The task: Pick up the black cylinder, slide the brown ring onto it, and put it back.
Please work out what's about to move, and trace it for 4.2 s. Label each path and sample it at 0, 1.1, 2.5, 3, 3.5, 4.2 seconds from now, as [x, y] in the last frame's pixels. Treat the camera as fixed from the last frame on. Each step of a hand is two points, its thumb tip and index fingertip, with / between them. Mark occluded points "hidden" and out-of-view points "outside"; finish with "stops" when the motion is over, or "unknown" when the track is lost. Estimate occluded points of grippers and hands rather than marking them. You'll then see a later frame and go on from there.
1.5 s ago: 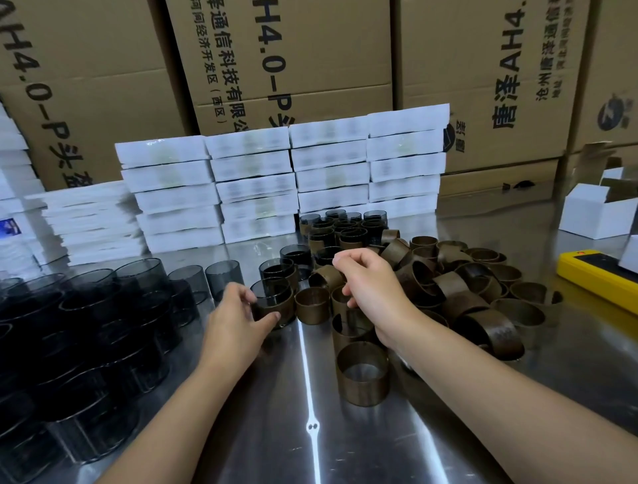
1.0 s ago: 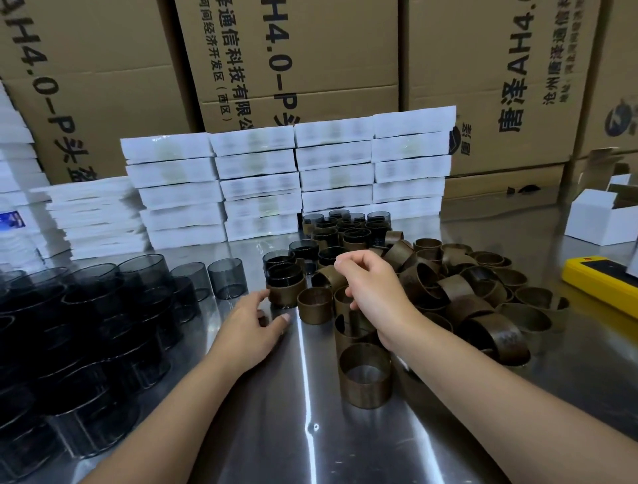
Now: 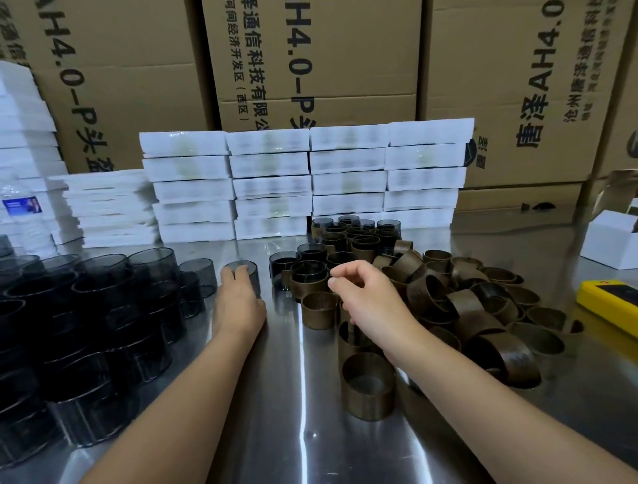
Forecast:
black translucent cylinder: [242, 278] [261, 270] [314, 278] [316, 275] [318, 273] [326, 283]
brown ring: [357, 341] [350, 339] [322, 258] [323, 270] [321, 266] [325, 276]
left hand: [254, 297]/[246, 267] [257, 258]/[265, 260] [316, 267]/[316, 255] [317, 277]/[315, 250] [316, 268]/[321, 260] [304, 245]/[342, 261]
right hand: [328, 276]/[325, 272] [335, 310]/[328, 300] [327, 261]/[341, 237] [338, 268]/[335, 255] [335, 256]/[332, 261] [340, 241]/[331, 270]

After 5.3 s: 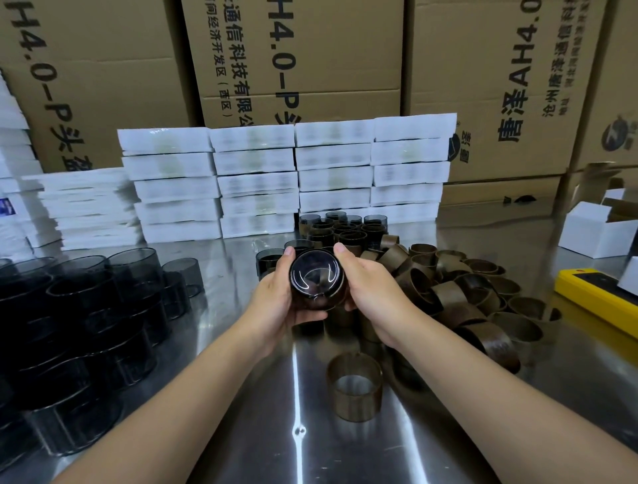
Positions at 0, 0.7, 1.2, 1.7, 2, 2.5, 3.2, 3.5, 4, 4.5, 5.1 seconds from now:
black translucent cylinder: [316, 278] [261, 284] [257, 292] [250, 284] stops
brown ring: [317, 282] [269, 286] [259, 298] [246, 293] stops
black translucent cylinder: [136, 272] [136, 272] [136, 272] [136, 272] [136, 272] [176, 265] [236, 240] [253, 252] [301, 280] [301, 285] [298, 280]
brown ring: [306, 309] [306, 309] [306, 309] [306, 309] [306, 309] [306, 309] [304, 309] [314, 269] [329, 262] [311, 267] [304, 264]
left hand: [292, 241]/[328, 262] [262, 264]/[257, 261] [269, 281]/[254, 267] [225, 266]/[212, 242] [203, 268]/[160, 240] [182, 282]/[170, 237] [261, 245]/[225, 212] [251, 239]/[253, 246] [302, 268]/[307, 252] [302, 263]/[316, 262] [298, 269]/[304, 264]
right hand: [336, 239]/[323, 274] [348, 236]/[334, 249] [342, 242]/[329, 252] [338, 245]/[324, 255] [332, 249]/[318, 260] [317, 262]/[307, 278] [303, 320]/[296, 295] [310, 281]/[317, 280] [318, 251]/[325, 256] [295, 291]/[318, 242] [306, 266]/[322, 236]

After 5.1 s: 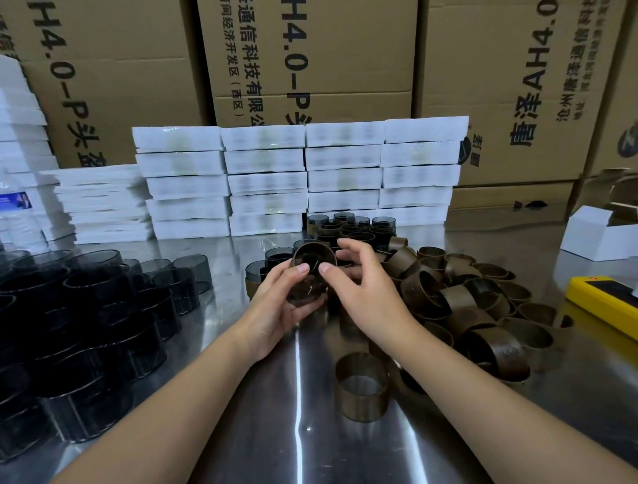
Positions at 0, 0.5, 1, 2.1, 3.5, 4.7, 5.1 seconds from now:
black translucent cylinder: [308, 278] [312, 275] [313, 273] [325, 276] [222, 284] [250, 279] [248, 284]
brown ring: [314, 262] [318, 270] [316, 267] [326, 280] [228, 285] [252, 287] [248, 293]
left hand: [307, 268]/[313, 264] [313, 280]/[316, 262] [310, 275]/[319, 261] [297, 242]/[333, 264] [227, 264]/[209, 263] [254, 277]/[233, 251] [190, 256]/[178, 225]
right hand: [316, 265]/[332, 236] [331, 271]/[331, 255] [330, 262]/[333, 257] [341, 239]/[322, 266] [354, 236]/[339, 249] [347, 248]/[328, 267] [332, 254]/[322, 278]

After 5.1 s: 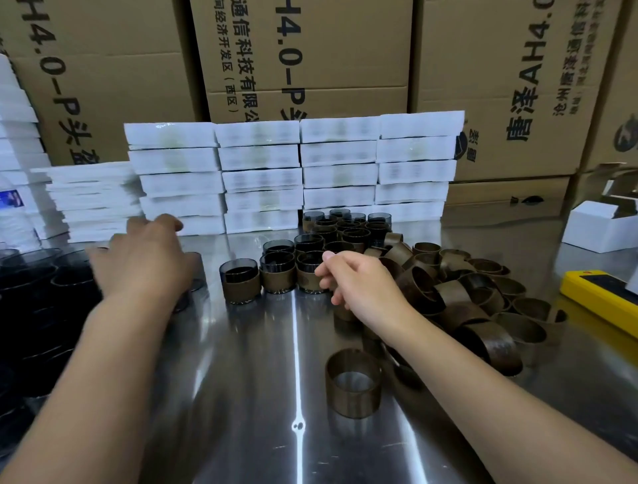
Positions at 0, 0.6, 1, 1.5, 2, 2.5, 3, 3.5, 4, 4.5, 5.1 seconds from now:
black translucent cylinder: [82, 297] [138, 256] [277, 256] [296, 280] [283, 280] [254, 272] [291, 282] [306, 291] [297, 276] [303, 275] [307, 285]
brown ring: [353, 382] [353, 382] [353, 382] [353, 382] [352, 381] [316, 287] [333, 256] [314, 270] [304, 270] [306, 269] [308, 281]
left hand: [181, 253]/[169, 222] [139, 253]/[146, 201] [250, 234]/[251, 206] [303, 248]/[316, 262] [278, 253]/[292, 264] [243, 248]/[265, 253] [296, 262]/[307, 262] [308, 259]/[326, 262] [302, 277]/[308, 255] [300, 267]/[314, 265] [287, 247]/[321, 266]
right hand: [325, 250]/[314, 274] [311, 259]/[311, 287] [288, 301]/[303, 251] [293, 303]/[306, 275] [288, 322]/[329, 364] [303, 278]/[323, 295] [309, 264]/[340, 231] [291, 292]/[315, 227] [314, 272]/[319, 250] [320, 260]/[330, 245] [322, 249]/[317, 284]

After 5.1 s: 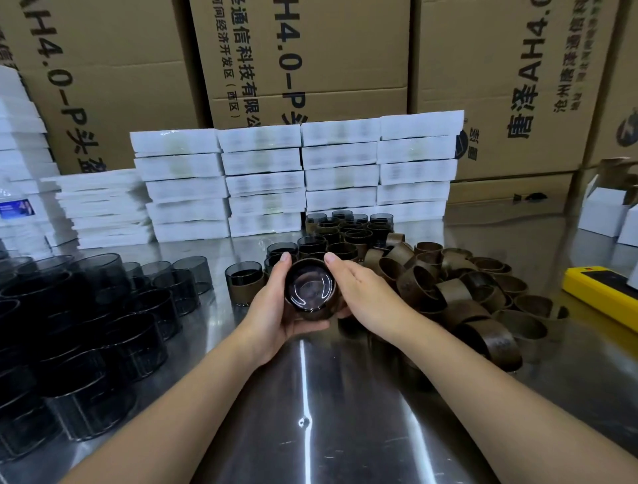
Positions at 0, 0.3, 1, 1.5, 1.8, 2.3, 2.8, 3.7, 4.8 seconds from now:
brown ring: [244, 291] [244, 291] [244, 291] [244, 291] [247, 288] [251, 284] stops
black translucent cylinder: [310, 286] [312, 286] [309, 287] [304, 300] [297, 297] [278, 285] [283, 272] [283, 266] [283, 266]
brown ring: [311, 282] [313, 289] [310, 291] [306, 306] [298, 303] [279, 291] [284, 280] [285, 278] hidden
black translucent cylinder: [155, 314] [155, 314] [155, 314] [155, 314] [155, 314] [155, 314] [155, 314] [155, 314] [291, 300]
brown ring: [351, 304] [351, 304] [351, 304] [351, 304] [351, 304] [351, 304] [351, 304] [351, 304] [336, 259]
left hand: [290, 249]/[323, 267] [288, 249]/[320, 265] [293, 253]/[320, 270] [324, 305]/[311, 277] [318, 307]/[261, 243] [278, 293]/[247, 284] [282, 293]/[276, 277] [249, 296]/[232, 267] [314, 324]/[309, 268]
right hand: [324, 251]/[320, 285] [326, 252]/[318, 292] [325, 256]/[321, 293] [338, 257]/[330, 251] [357, 245]/[341, 243] [351, 246]/[340, 246] [348, 248]/[337, 247] [353, 257]/[340, 252] [343, 260]/[340, 266]

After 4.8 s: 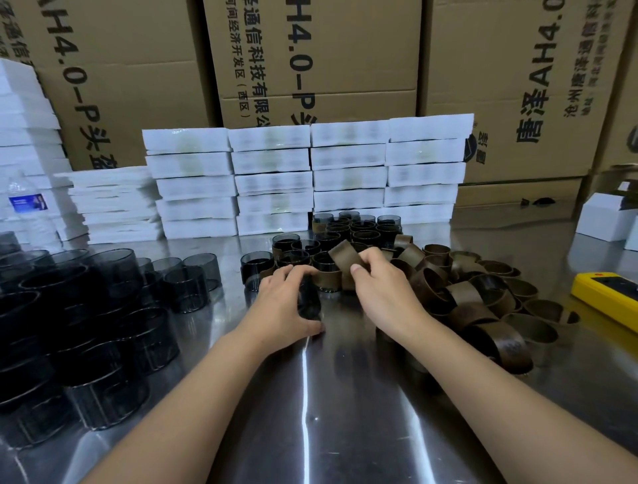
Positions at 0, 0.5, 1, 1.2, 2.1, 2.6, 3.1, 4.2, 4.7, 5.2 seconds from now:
black translucent cylinder: [302, 298] [287, 285] [308, 286] [314, 290] [311, 278] [314, 274] [319, 274] [303, 288] [296, 292] [280, 284]
brown ring: [347, 258] [341, 262] [336, 264] [333, 266] [319, 269] [316, 269] [319, 272] [305, 291] [298, 299] [282, 291]
left hand: [323, 323]/[318, 267] [306, 298]/[282, 256] [299, 251]/[324, 265] [311, 252]/[339, 269] [313, 270]/[318, 256] [304, 251]/[330, 261] [296, 241]/[330, 260] [323, 303]/[303, 259] [312, 312]/[282, 259] [291, 298]/[257, 278]
right hand: [353, 260]/[350, 266] [345, 239]/[343, 255] [350, 236]/[335, 262] [345, 241]/[331, 265] [331, 263]/[328, 258] [330, 244]/[323, 266] [337, 241]/[326, 274] [359, 242]/[349, 244] [353, 246]/[344, 252] [352, 246]/[341, 252]

